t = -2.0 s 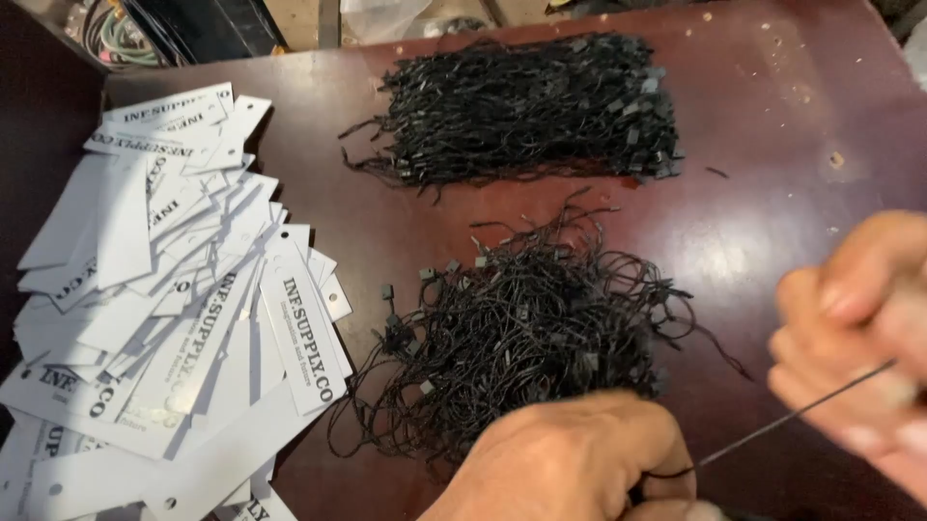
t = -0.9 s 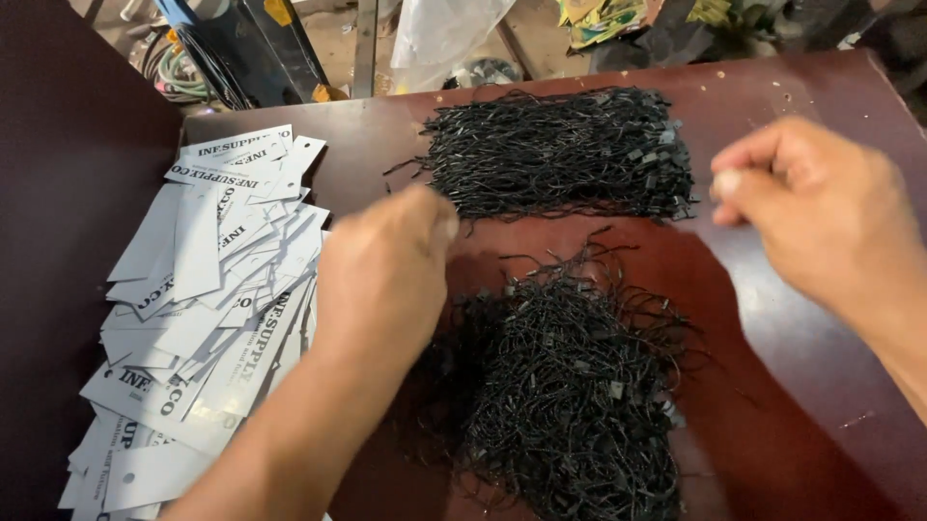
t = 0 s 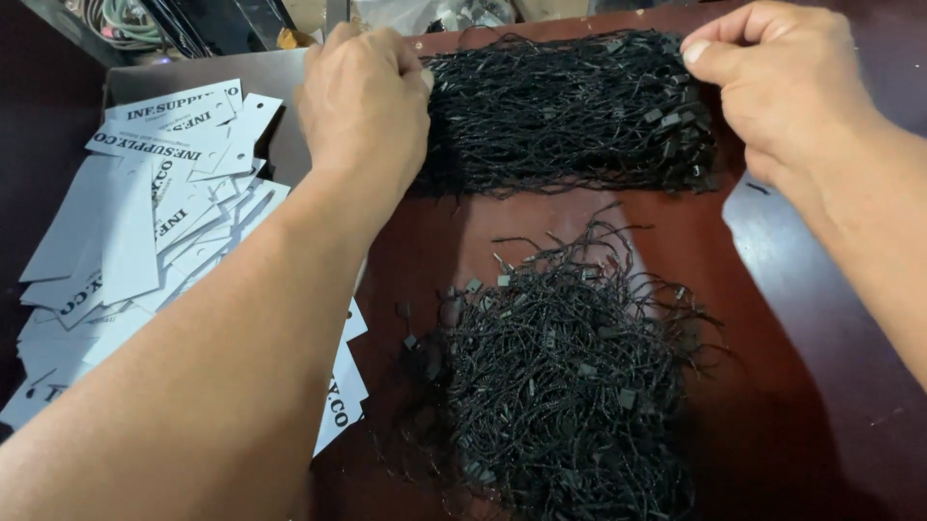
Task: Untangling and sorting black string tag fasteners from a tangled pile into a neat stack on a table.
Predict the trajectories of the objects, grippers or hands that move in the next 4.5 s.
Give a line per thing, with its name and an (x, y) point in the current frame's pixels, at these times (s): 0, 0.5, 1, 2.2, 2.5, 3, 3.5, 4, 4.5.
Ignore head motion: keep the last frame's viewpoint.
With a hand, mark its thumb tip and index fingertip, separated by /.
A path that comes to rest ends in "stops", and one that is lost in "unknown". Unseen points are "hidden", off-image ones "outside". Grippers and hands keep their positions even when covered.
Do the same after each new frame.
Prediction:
black string tag fastener: (558, 61) (558, 81) hidden hidden hidden hidden hidden hidden hidden
black string tag fastener: hidden hidden hidden (721, 331) (722, 362) (685, 356) (692, 406) (714, 348) (788, 312)
left hand: (408, 71)/(413, 85) (405, 95)/(413, 116) (529, 321)/(523, 290) (702, 399)/(685, 312) (718, 398)/(732, 357) (670, 364)/(662, 376) (734, 439)/(714, 364) (617, 382)/(623, 310) (679, 430)/(656, 332)
right hand: (685, 51)/(689, 50) (685, 61)/(689, 57) (703, 308)/(688, 285) (750, 321)/(745, 300) (750, 358)/(732, 333) (708, 355)/(688, 340) (710, 393)/(684, 371) (776, 373)/(745, 349) (891, 264)/outside

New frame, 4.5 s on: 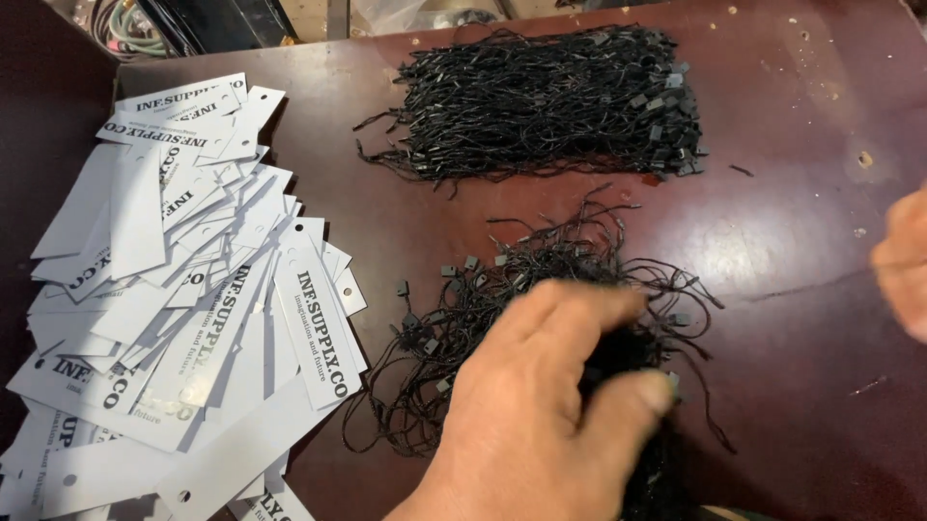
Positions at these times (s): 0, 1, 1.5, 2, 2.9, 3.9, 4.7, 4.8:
black string tag fastener: (775, 294) (682, 292) (643, 345) (582, 298) (577, 87) (554, 82) (553, 88) (552, 90)
left hand: (661, 380)/(639, 294) (579, 377)/(565, 408) (664, 364)/(622, 245) (455, 307)/(462, 329) (431, 90)/(422, 108) (410, 100)/(417, 112) (412, 115)/(418, 127) (412, 115)/(417, 128)
right hand: (871, 243)/(920, 267) (783, 225)/(784, 212) (649, 313)/(643, 303) (779, 207)/(769, 200) (721, 53)/(786, 74) (685, 58)/(680, 57) (678, 69)/(677, 57) (679, 70)/(676, 58)

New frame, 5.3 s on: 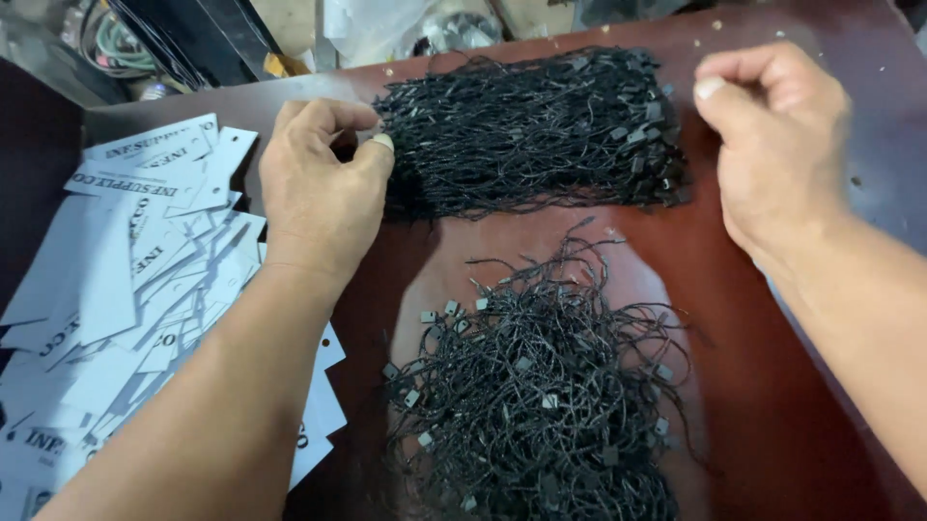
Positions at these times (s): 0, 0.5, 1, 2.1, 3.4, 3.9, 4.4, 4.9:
black string tag fastener: hidden hidden (649, 362) (714, 338) (563, 137) (544, 131) (538, 137) hidden
left hand: (373, 139)/(379, 131) (537, 407)/(534, 382) (536, 406)/(534, 386) (580, 464)/(538, 372) (399, 159)/(398, 189) (391, 155)/(390, 169) (390, 158)/(393, 166) (493, 280)/(489, 263)
right hand: (706, 87)/(707, 71) (684, 367)/(679, 367) (680, 372)/(683, 372) (838, 351)/(847, 315) (728, 116)/(733, 119) (693, 102)/(695, 95) (684, 111)/(685, 105) (728, 263)/(719, 253)

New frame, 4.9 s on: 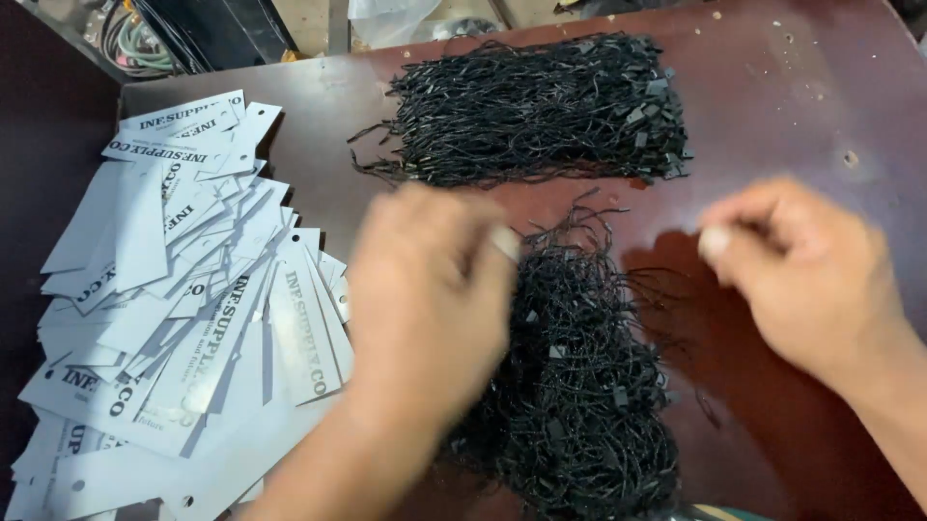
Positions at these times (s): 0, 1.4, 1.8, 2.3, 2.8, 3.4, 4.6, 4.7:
black string tag fastener: hidden (674, 315) (662, 310) (681, 322) (658, 334) (689, 318) (551, 89) (548, 94)
left hand: (502, 235)/(499, 223) (633, 411)/(633, 424) (654, 387)/(654, 381) (728, 428)/(726, 415) (663, 450)/(668, 332) (636, 441)/(636, 460) (414, 107)/(398, 122) (409, 112)/(400, 128)
right hand: (719, 238)/(711, 230) (718, 217)/(717, 204) (689, 227)/(679, 220) (659, 258)/(632, 254) (678, 232)/(659, 233) (759, 176)/(756, 168) (678, 62)/(721, 69) (672, 62)/(710, 70)

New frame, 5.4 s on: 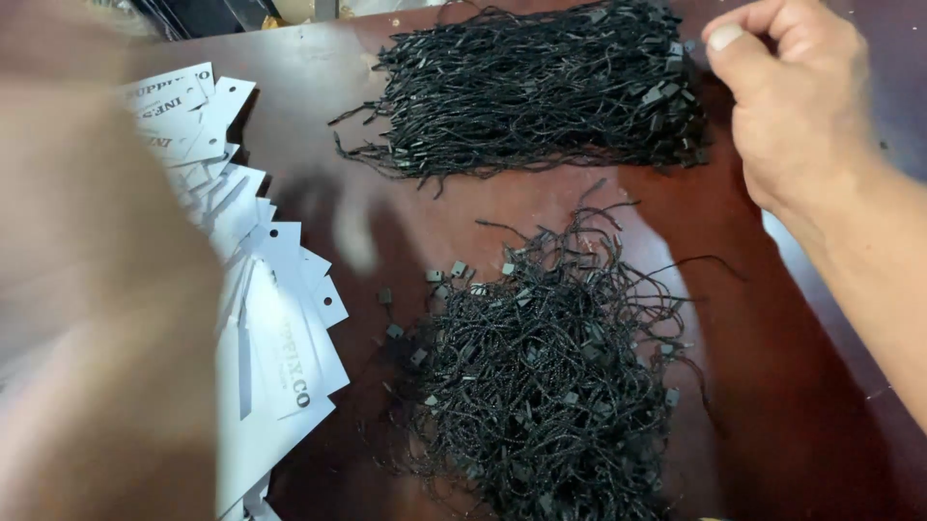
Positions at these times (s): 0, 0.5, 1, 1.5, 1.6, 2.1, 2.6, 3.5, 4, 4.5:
black string tag fastener: hidden hidden hidden hidden hidden (641, 274) (611, 306) (661, 236) (687, 322) (702, 261)
right hand: (714, 38)/(708, 36) (766, 22)/(753, 29) (775, 64)/(770, 54) (644, 303)/(639, 279) (633, 309)/(639, 298) (684, 283)/(677, 266) (622, 288)/(621, 291) (769, 183)/(751, 180) (724, 278)/(723, 278) (830, 170)/(822, 146)

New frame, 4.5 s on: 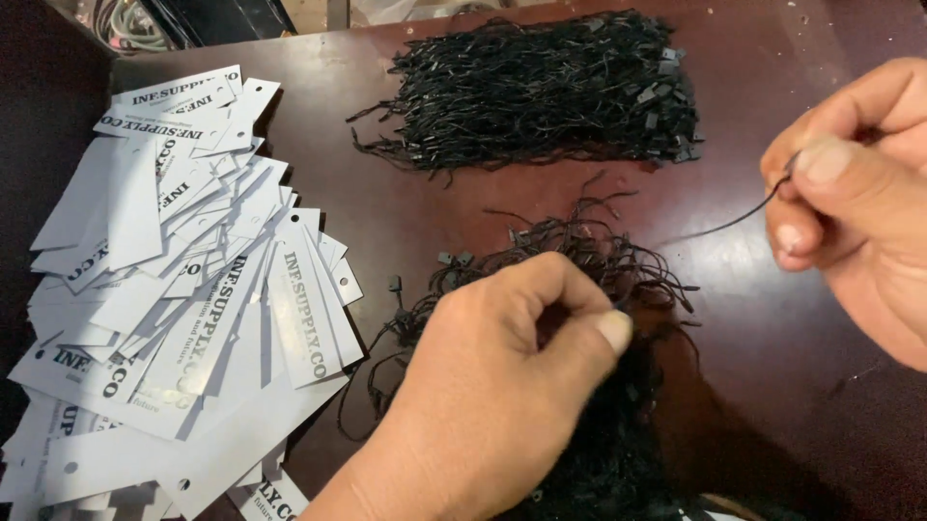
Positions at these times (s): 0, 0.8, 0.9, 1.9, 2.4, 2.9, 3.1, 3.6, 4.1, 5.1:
black string tag fastener: (688, 237) (606, 216) (576, 207) (558, 97) (551, 57) (548, 58) (549, 59) hidden hidden hidden
left hand: (617, 327)/(608, 352) (457, 262)/(471, 303) (429, 237)/(442, 272) (390, 57)/(365, 87) (409, 75)/(413, 82) (412, 78)/(421, 87) (414, 80)/(424, 88) (404, 68)/(402, 54) (545, 270)/(536, 260) (545, 275)/(533, 266)
right hand: (799, 155)/(793, 136) (743, 157)/(750, 153) (715, 167)/(721, 161) (699, 63)/(755, 69) (676, 28)/(687, 29) (676, 34)/(674, 32) (676, 35)/(673, 34) (724, 26)/(718, 15) (618, 299)/(623, 294) (659, 348)/(662, 331)

